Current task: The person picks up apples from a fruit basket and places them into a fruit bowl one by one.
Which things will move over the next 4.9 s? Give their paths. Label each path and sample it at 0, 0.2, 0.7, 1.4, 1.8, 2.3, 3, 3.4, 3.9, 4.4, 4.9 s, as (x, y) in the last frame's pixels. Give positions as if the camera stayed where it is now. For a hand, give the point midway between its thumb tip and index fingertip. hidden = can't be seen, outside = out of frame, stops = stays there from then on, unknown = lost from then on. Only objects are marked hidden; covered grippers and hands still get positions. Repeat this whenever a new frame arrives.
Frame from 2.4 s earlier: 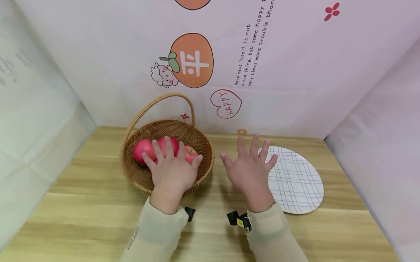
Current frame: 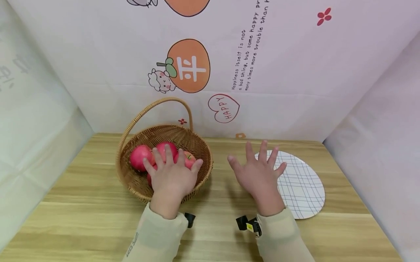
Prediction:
right hand: (243, 149) (240, 149) (238, 149) (238, 147) (237, 148) (236, 149) (234, 150) unknown

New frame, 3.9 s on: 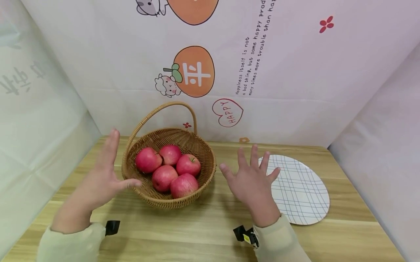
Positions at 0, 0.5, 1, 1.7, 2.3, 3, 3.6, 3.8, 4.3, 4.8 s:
wicker basket with handle: (169, 167) (170, 166) (171, 166) (181, 164) (186, 163) stops
left hand: (135, 158) (143, 166) (154, 169) (165, 169) (167, 169) (164, 169) (168, 170) (171, 173) stops

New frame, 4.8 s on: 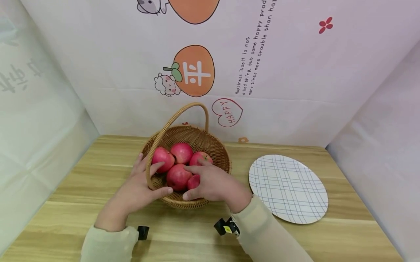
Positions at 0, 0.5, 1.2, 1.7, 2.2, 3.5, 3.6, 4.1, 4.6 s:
red apple: (198, 186) (198, 188) (197, 189) (195, 186) (191, 170) (206, 158) (208, 157) (222, 156) (249, 155)
right hand: (187, 182) (190, 188) (194, 193) (194, 189) (190, 171) (208, 153) (211, 152) (231, 149) (254, 150)

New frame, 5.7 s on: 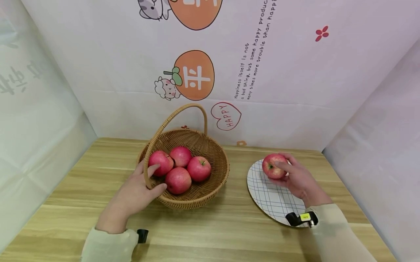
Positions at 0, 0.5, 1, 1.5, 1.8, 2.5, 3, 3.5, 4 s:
right hand: (279, 157) (278, 159) (281, 160) (286, 158) (287, 158) (292, 152) (284, 142) (261, 137) (234, 137)

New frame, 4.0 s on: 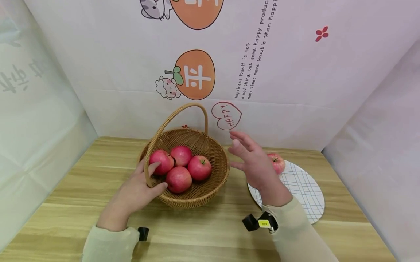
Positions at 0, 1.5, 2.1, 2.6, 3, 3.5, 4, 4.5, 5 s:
right hand: (235, 136) (203, 158) (201, 163) (199, 167) (199, 171) (199, 174) (199, 172) (199, 168) (197, 166)

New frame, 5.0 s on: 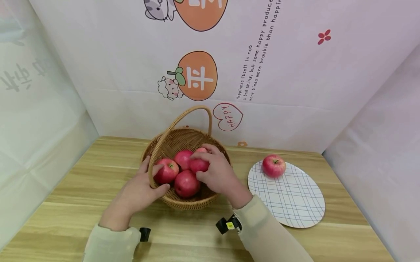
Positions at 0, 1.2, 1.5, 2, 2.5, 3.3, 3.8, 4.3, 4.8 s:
red apple: (201, 162) (236, 160) (250, 170) (278, 188) (294, 191) (299, 181) (300, 178) stops
right hand: (199, 166) (234, 167) (249, 176) (275, 193) (290, 194) (295, 185) (295, 182) stops

